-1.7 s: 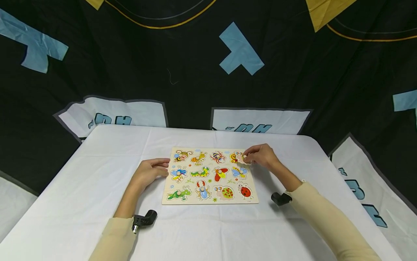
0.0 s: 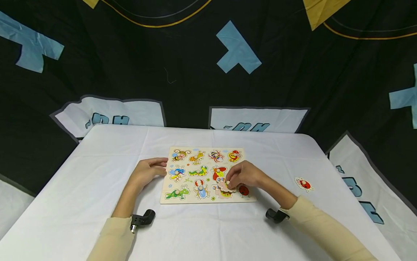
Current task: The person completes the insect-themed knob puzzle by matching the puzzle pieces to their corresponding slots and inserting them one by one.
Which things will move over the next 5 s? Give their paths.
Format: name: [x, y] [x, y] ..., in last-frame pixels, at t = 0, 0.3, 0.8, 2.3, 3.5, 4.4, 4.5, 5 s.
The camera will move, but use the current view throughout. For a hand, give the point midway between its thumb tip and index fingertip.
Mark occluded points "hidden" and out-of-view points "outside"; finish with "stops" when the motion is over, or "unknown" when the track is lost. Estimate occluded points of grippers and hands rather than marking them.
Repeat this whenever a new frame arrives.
right hand: [223, 184] [220, 187] [219, 190] [218, 190] [218, 190] [223, 184] [225, 181] [240, 172]

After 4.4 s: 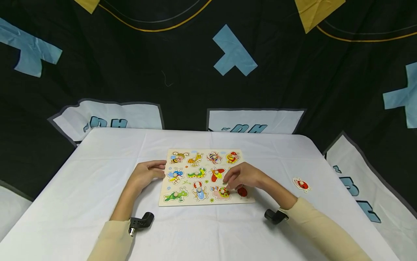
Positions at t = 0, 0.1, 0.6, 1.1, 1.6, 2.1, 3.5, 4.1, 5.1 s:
right hand: [221, 185] [224, 182] [239, 173] [253, 167] [268, 165] [281, 165] [292, 182] stops

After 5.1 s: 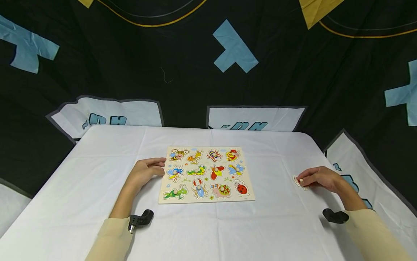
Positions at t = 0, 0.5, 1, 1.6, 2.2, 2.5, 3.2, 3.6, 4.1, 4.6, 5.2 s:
red ladybug puzzle piece: [302, 182] [301, 181] [293, 179] [282, 176] [273, 175] [267, 174] [254, 180] [248, 185] [244, 188] stops
right hand: [293, 180] [293, 180] [285, 176] [274, 173] [264, 172] [258, 171] [246, 178] [241, 182] [237, 187] stops

